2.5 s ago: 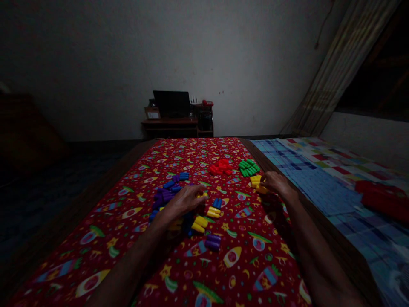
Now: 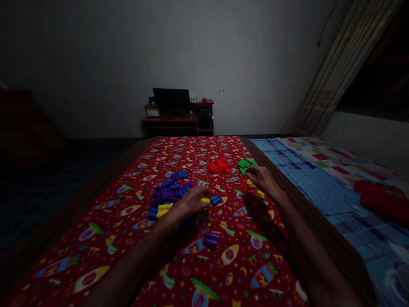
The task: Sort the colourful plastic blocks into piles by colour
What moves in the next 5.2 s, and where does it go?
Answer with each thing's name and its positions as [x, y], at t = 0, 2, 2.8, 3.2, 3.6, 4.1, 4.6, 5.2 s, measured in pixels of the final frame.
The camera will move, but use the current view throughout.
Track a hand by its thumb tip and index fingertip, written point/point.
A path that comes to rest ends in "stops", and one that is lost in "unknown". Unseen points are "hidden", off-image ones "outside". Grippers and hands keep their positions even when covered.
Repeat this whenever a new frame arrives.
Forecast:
yellow plastic block: [205, 201] [221, 188] [246, 194] [246, 194] [246, 194] hidden hidden [246, 186]
yellow plastic block: [166, 206] [177, 208] [196, 204] [241, 177] [255, 177] [253, 177] hidden hidden
left hand: [210, 205]/[212, 199] [188, 210]/[189, 203] [200, 208]/[199, 198] [200, 212]/[204, 205] [199, 213]/[204, 209] [202, 215]/[207, 214] [202, 216]/[207, 216] [204, 218]/[208, 218]
right hand: [245, 175]/[244, 176] [222, 189]/[223, 192] [203, 207]/[196, 200] [245, 177]/[240, 175] [263, 180]/[260, 179] [240, 193]/[234, 189] [242, 187]/[236, 185] [247, 172]/[247, 167]

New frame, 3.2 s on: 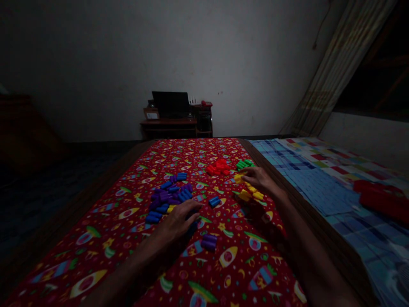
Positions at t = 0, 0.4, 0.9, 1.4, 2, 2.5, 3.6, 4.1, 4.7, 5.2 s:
yellow plastic block: [244, 196] [244, 196] hidden hidden [244, 187] [243, 187] hidden hidden [246, 189] [247, 189]
yellow plastic block: [239, 178] [253, 178] [251, 179] hidden hidden hidden hidden hidden hidden hidden
purple plastic block: [208, 242] [208, 242] [208, 242] [208, 242] [208, 242] [208, 242] [208, 242] [208, 242] [211, 244] [194, 218]
left hand: [198, 214]/[203, 207] [197, 215]/[202, 211] [200, 217]/[205, 216] [200, 218]/[206, 218] [202, 220]/[206, 220] [201, 221]/[206, 220] [200, 221]/[207, 220] [200, 221]/[207, 219] [214, 237]/[221, 233] [199, 220]/[204, 205]
right hand: [243, 178]/[238, 176] [261, 181]/[258, 180] [239, 195]/[232, 191] [240, 188]/[235, 186] [245, 173]/[245, 168] [243, 180]/[245, 177] [241, 184]/[243, 181] [242, 183]/[244, 178] [242, 179]/[244, 173] [214, 209]/[206, 204]

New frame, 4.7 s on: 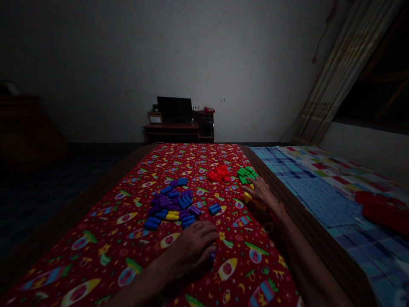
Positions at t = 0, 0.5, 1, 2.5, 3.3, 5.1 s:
yellow plastic block: [173, 216] [173, 216] [178, 210] [268, 192] hidden hidden
blue plastic block: [215, 209] [210, 211] [197, 217] [204, 216] [204, 216] [194, 236]
purple plastic block: [211, 254] [194, 226] [192, 230] [192, 230] [192, 230] hidden
left hand: [214, 247]/[221, 243] [199, 228]/[204, 212] [174, 213]/[179, 212] [191, 211]/[194, 211] [155, 191]/[159, 187] unknown
right hand: [243, 186]/[246, 180] [214, 217]/[206, 211] [204, 224]/[193, 215] [265, 183]/[269, 189] [270, 179]/[271, 185] [200, 224]/[195, 206]

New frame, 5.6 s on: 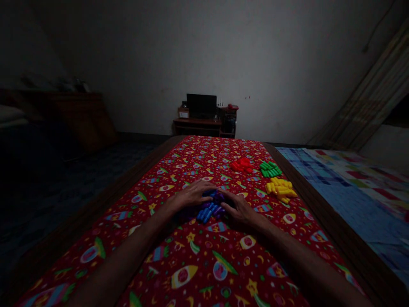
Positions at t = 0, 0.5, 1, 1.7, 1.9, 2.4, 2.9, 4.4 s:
blue plastic block: hidden [205, 178] [216, 183] [246, 183] [246, 183] [247, 184] [247, 184] hidden
blue plastic block: hidden [233, 201] [247, 181] [245, 187] [245, 187] [245, 187] [245, 187] hidden
blue plastic block: hidden hidden hidden hidden [200, 183] [215, 188] [209, 179] [241, 188]
left hand: [210, 195]/[216, 187] [208, 180]/[207, 181] [217, 187]/[216, 185] [203, 190]/[206, 187] [204, 192]/[206, 187] [217, 191]/[217, 187] [214, 178]/[210, 176] [213, 182]/[210, 171]
right hand: [222, 204]/[217, 190] [237, 205]/[234, 201] [246, 178]/[245, 173] [246, 183]/[247, 182] [247, 184]/[248, 179] [224, 196]/[221, 196] [222, 198]/[221, 197] [237, 182]/[234, 178]

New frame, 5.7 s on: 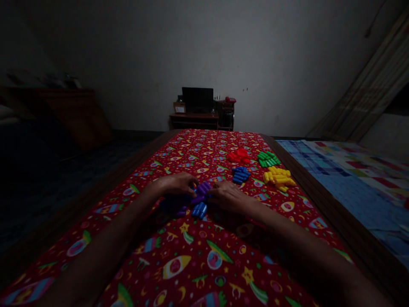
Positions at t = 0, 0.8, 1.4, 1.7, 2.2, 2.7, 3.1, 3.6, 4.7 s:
blue plastic block: hidden hidden hidden hidden hidden hidden [164, 211] hidden [156, 190]
blue plastic block: [199, 210] [199, 210] [199, 210] [199, 210] [199, 210] [204, 206] [207, 180] [217, 173] hidden
blue plastic block: hidden [197, 178] [216, 179] [225, 175] stops
left hand: [194, 195]/[199, 190] [202, 180]/[205, 174] [215, 182]/[215, 177] [211, 179]/[213, 179] [209, 189]/[207, 185] [201, 214]/[210, 204] [212, 185]/[212, 183] [214, 177]/[216, 170] [165, 195]/[167, 188]
right hand: [210, 199]/[211, 199] [231, 177]/[227, 171] [215, 184]/[209, 176] [234, 170]/[230, 169] [232, 172]/[225, 169] [224, 183]/[218, 183] [212, 192]/[203, 176] [223, 178]/[218, 175] [219, 181]/[214, 179]

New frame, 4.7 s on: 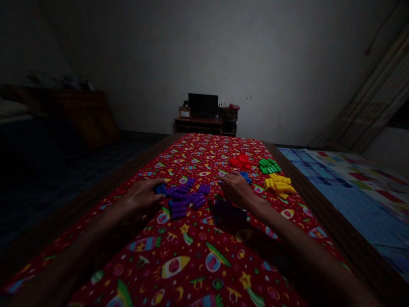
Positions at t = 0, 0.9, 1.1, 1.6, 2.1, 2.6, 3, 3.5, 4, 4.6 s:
blue plastic block: [160, 189] [234, 167] [235, 174] hidden hidden hidden hidden hidden hidden hidden
blue plastic block: [171, 205] hidden hidden hidden [183, 186] [250, 177] [252, 178] [255, 179] [252, 176] [246, 178]
left hand: [168, 195]/[170, 188] [187, 179]/[190, 176] [189, 180]/[195, 179] [177, 168]/[190, 173] [175, 168]/[187, 174] [178, 170]/[188, 175] [183, 174]/[192, 174] [197, 190]/[202, 183] stops
right hand: [221, 184]/[216, 182] [237, 165]/[235, 167] [238, 167]/[236, 171] [174, 210]/[173, 212] [185, 191]/[176, 179] [250, 174]/[248, 177] [249, 167]/[247, 172] [229, 185]/[225, 185] [254, 176]/[251, 175] [254, 180]/[244, 168]

